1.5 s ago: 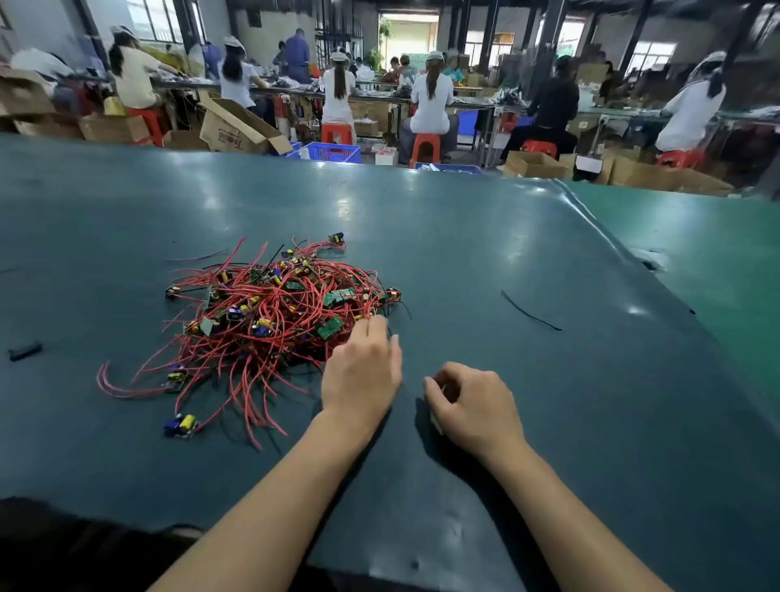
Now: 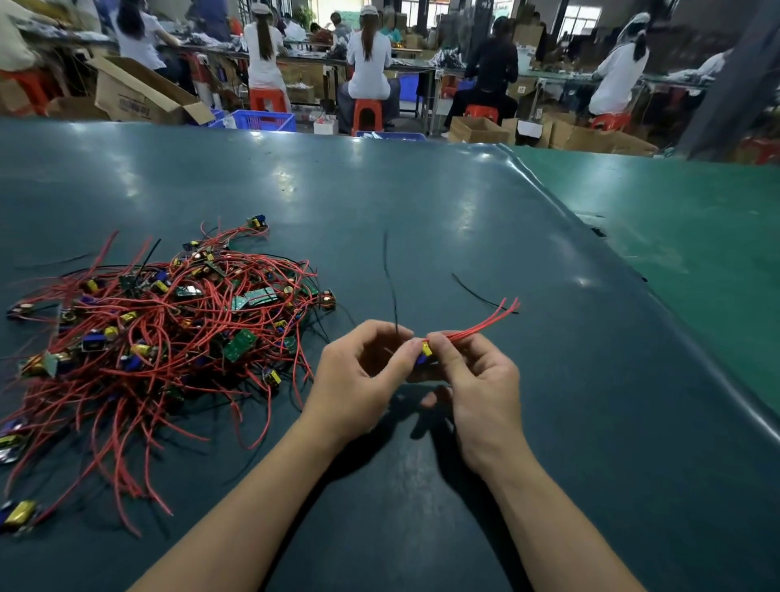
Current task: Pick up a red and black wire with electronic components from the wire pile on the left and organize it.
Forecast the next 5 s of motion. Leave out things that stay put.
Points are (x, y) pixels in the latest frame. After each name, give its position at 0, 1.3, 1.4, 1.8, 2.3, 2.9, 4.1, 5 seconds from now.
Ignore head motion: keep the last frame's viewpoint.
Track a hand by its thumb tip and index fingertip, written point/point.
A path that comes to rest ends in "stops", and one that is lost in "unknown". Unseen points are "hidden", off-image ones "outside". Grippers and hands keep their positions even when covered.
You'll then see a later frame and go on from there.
small circuit board with red and black wires: (423, 352) (412, 354) (412, 355) (371, 332) (386, 351) (411, 360) (424, 372) (420, 363)
left hand: (418, 345)/(408, 330) (418, 359)/(418, 348) (414, 359)/(416, 349) (378, 335)/(377, 325) (393, 344)/(393, 322) (406, 361)/(414, 335) (439, 376)/(428, 350) (426, 363)/(425, 334)
right hand: (431, 338)/(427, 343) (473, 329)/(461, 330) (485, 325)/(472, 331) (542, 343)/(535, 326) (419, 347)/(415, 331) (435, 331)/(431, 328) (527, 317)/(504, 325) (434, 350)/(422, 369)

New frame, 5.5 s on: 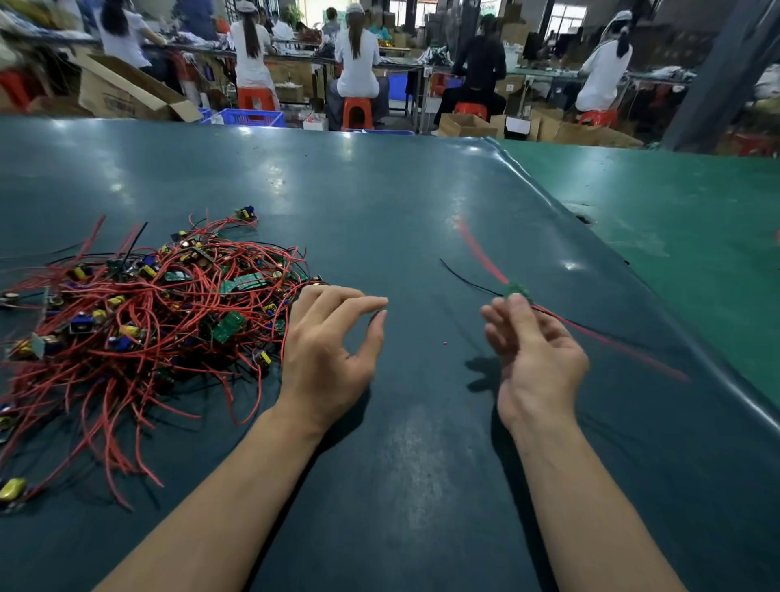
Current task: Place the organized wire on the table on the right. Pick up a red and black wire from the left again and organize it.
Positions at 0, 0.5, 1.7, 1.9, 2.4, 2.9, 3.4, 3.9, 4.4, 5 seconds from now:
small circuit board with red and black wires: (517, 294) (535, 318) (572, 340) stops
small circuit board with red and black wires: hidden hidden (346, 302) (368, 285) (442, 293) (386, 333) (389, 321) (379, 306) (382, 316) (379, 314)
left hand: (377, 307)/(378, 301) (338, 306)/(337, 306) (361, 311)/(367, 315) (380, 316)/(374, 322) (393, 311)/(388, 305) (361, 297)/(368, 307) (383, 313)/(383, 312) (387, 324)/(363, 313) (383, 329)/(372, 316) (382, 329)/(360, 320)
right hand: (509, 298)/(511, 303) (543, 318)/(525, 329) (327, 314)/(307, 284) (359, 291)/(345, 284) (403, 315)/(409, 298) (390, 322)/(376, 323) (400, 307)/(420, 312) (421, 300)/(428, 293) (391, 306)/(387, 317) (465, 284)/(442, 289)

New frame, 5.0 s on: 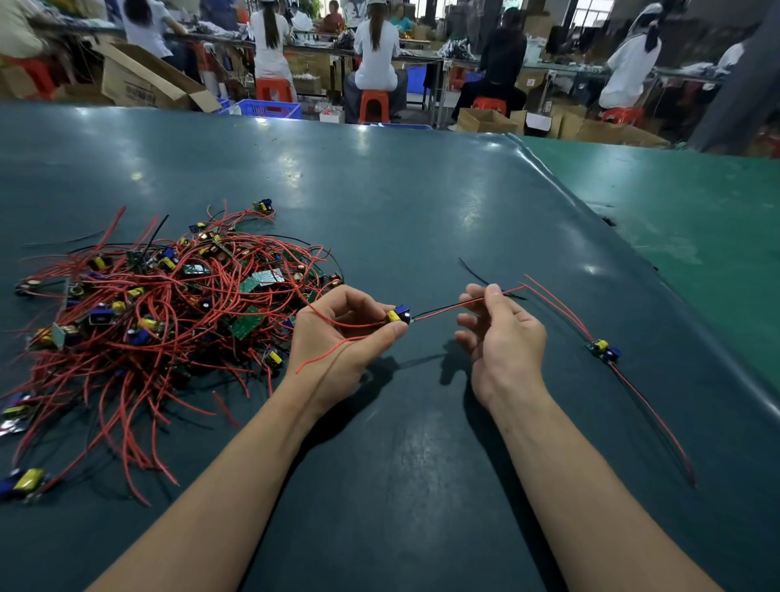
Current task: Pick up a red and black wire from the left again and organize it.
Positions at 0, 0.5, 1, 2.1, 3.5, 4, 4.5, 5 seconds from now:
small circuit board with red and black wires: (400, 315) (390, 308) (396, 312) (375, 292) (393, 356) (396, 361) (394, 367) (388, 364)
left hand: (402, 331)/(381, 321) (394, 321)/(374, 315) (400, 328)/(380, 319) (374, 303)/(361, 301) (410, 330)/(421, 362) (415, 334)/(422, 367) (411, 337)/(420, 371) (409, 337)/(418, 372)
right hand: (488, 287)/(465, 291) (509, 281)/(487, 296) (420, 304)/(408, 313) (477, 298)/(469, 312) (422, 307)/(414, 303) (435, 299)/(430, 285) (451, 296)/(443, 281) (483, 282)/(469, 276)

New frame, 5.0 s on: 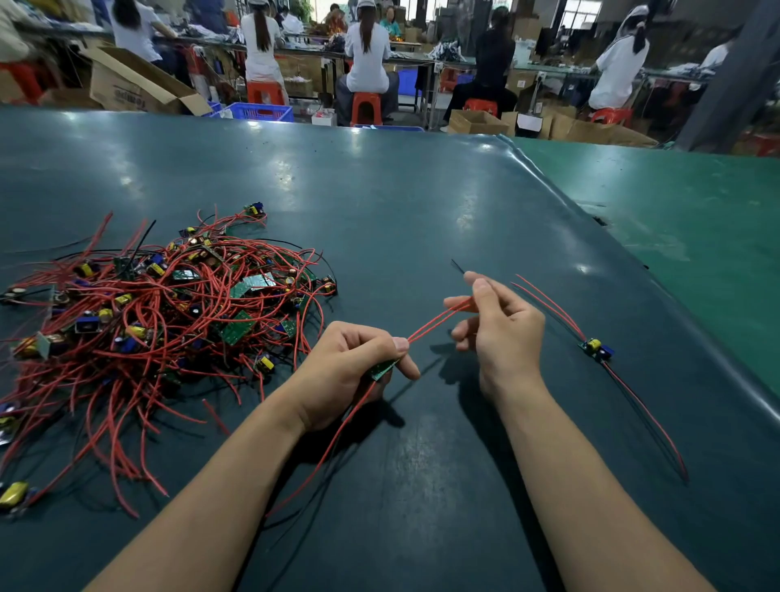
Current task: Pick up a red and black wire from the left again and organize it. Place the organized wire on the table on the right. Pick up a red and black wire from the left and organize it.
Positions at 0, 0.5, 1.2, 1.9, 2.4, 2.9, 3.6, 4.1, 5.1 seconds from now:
small circuit board with red and black wires: (381, 367) (389, 360) (390, 350) (572, 341) stops
small circuit board with red and black wires: (327, 287) (327, 287) (327, 287) (327, 287) (327, 287) (327, 287) (444, 304) (400, 320) (402, 329)
left hand: (403, 340)/(412, 376) (404, 330)/(415, 362) (391, 307)/(410, 314) (331, 286)/(346, 296) (309, 318)/(298, 309) (339, 302)/(321, 293) (414, 334)/(388, 367) (403, 324)/(403, 314) (402, 324)/(401, 339)
right hand: (477, 283)/(463, 277) (406, 304)/(398, 326) (382, 353)/(398, 362) (535, 307)/(530, 305) (501, 293)/(499, 307) (421, 306)/(423, 328) (453, 292)/(459, 286) (415, 305)/(405, 311) (471, 286)/(458, 302)

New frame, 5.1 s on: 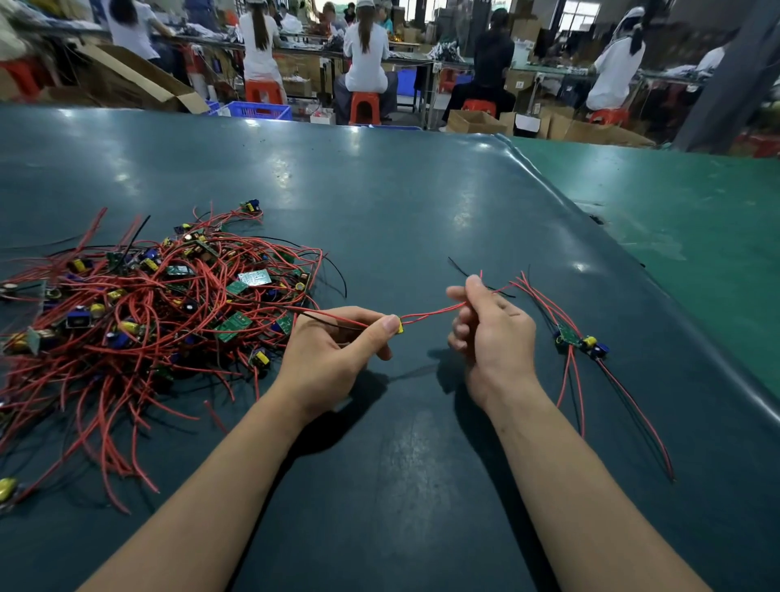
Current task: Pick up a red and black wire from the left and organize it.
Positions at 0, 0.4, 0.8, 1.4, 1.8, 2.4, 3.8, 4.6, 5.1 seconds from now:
small circuit board with red and black wires: (396, 325) (399, 330) (393, 325) (388, 322) (396, 334) (368, 300) (339, 324) (402, 318) (390, 335)
left hand: (397, 319)/(395, 334) (400, 326)/(400, 340) (393, 318)/(393, 334) (386, 315)/(392, 330) (395, 329)/(398, 340) (364, 291)/(375, 309) (364, 275)/(336, 319) (390, 317)/(396, 307) (406, 329)/(392, 344)
right hand: (466, 282)/(454, 298) (480, 285)/(472, 270) (487, 284)/(477, 281) (512, 261)/(511, 289) (543, 271)/(534, 321) (416, 298)/(412, 295) (471, 272)/(455, 285) (406, 292)/(395, 304) (435, 275)/(426, 293)

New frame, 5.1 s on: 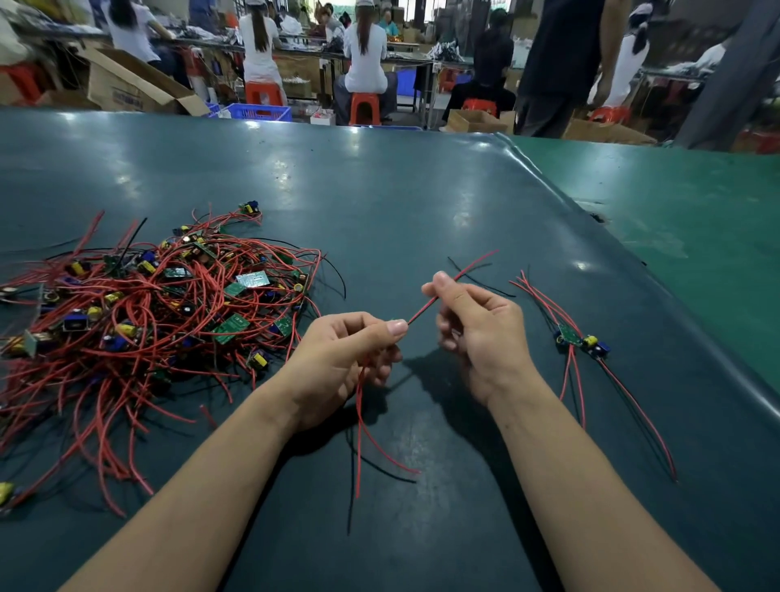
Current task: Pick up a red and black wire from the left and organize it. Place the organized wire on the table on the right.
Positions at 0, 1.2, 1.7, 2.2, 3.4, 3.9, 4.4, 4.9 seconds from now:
small circuit board with red and black wires: (388, 337) (446, 283) (545, 338) hidden (545, 344) stops
small circuit board with red and black wires: hidden hidden hidden hidden (398, 309) (407, 320) (408, 326) (406, 326)
left hand: (404, 331)/(390, 345) (377, 307)/(397, 295) (339, 284)/(355, 284) (318, 315)/(291, 297) (392, 304)/(394, 300) (405, 316)/(403, 321) (405, 324)/(403, 329) (400, 321)/(399, 327)
right hand: (434, 276)/(424, 294) (443, 266)/(438, 315) (544, 289)/(515, 304) (514, 303)/(514, 295) (406, 288)/(390, 304) (421, 288)/(424, 281) (448, 290)/(452, 276) (476, 294)/(477, 274)

